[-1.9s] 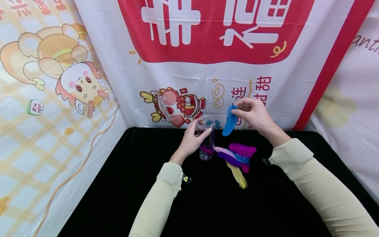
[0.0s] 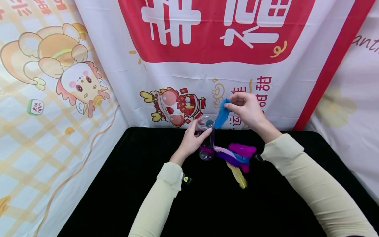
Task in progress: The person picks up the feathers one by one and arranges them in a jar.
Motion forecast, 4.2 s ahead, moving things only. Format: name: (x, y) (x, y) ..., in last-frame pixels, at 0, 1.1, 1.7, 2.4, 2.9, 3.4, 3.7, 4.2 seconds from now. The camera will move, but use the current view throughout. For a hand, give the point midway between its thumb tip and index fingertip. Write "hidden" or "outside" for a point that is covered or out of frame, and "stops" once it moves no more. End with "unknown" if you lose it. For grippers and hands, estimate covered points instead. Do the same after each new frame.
blue feather: (222, 115) (218, 110) (215, 113) (212, 118) (209, 121) stops
right hand: (222, 103) (219, 99) (215, 102) (212, 110) (209, 114) (208, 115) stops

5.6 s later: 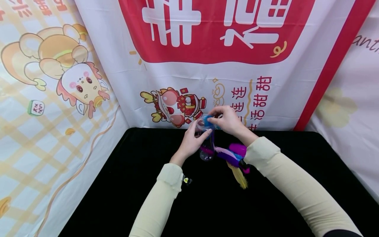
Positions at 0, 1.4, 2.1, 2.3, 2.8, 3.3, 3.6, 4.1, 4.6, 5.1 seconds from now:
blue feather: (207, 124) (208, 145) stops
right hand: (204, 118) (205, 119) (207, 118) (209, 118) (212, 118) (215, 121) (216, 121) (218, 124) (219, 126) (220, 129)

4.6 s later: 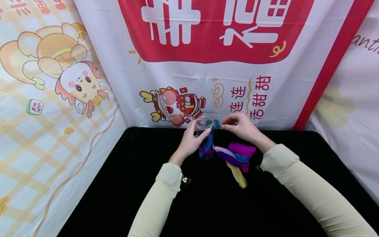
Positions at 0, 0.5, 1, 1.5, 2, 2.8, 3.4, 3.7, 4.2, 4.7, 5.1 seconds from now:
right hand: (219, 126) (220, 128) (221, 131) (222, 134) (223, 137) (225, 145) (226, 149) (226, 151) (225, 153) (223, 155) (222, 157)

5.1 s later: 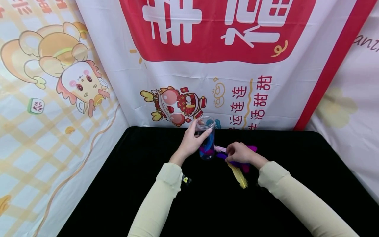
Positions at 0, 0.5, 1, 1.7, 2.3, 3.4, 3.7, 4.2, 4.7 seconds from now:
dark purple feather: (230, 159) (230, 159) (229, 156) (231, 151) (230, 146) (228, 138) (227, 135) (225, 129) (224, 125)
right hand: (223, 157) (221, 157) (224, 154) (227, 148) (228, 143) (228, 134) (227, 132) (226, 126) (225, 123)

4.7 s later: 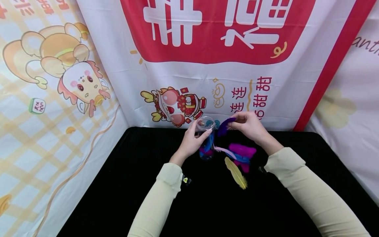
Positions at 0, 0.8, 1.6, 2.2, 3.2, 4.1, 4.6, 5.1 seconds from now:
dark purple feather: (224, 126) (224, 119) (220, 115) (217, 111) (209, 116) (205, 120) stops
right hand: (225, 124) (225, 118) (222, 113) (218, 108) (210, 112) (206, 116) stops

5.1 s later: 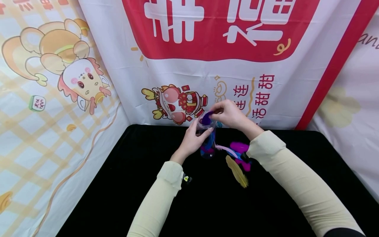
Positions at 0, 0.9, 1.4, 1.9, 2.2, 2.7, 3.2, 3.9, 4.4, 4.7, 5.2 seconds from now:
dark purple feather: (206, 120) (205, 120) (205, 121) (205, 146) stops
right hand: (206, 115) (206, 115) (205, 117) (204, 118) (205, 118) (208, 118) (210, 118) (215, 120) (220, 122) (223, 125) (225, 129)

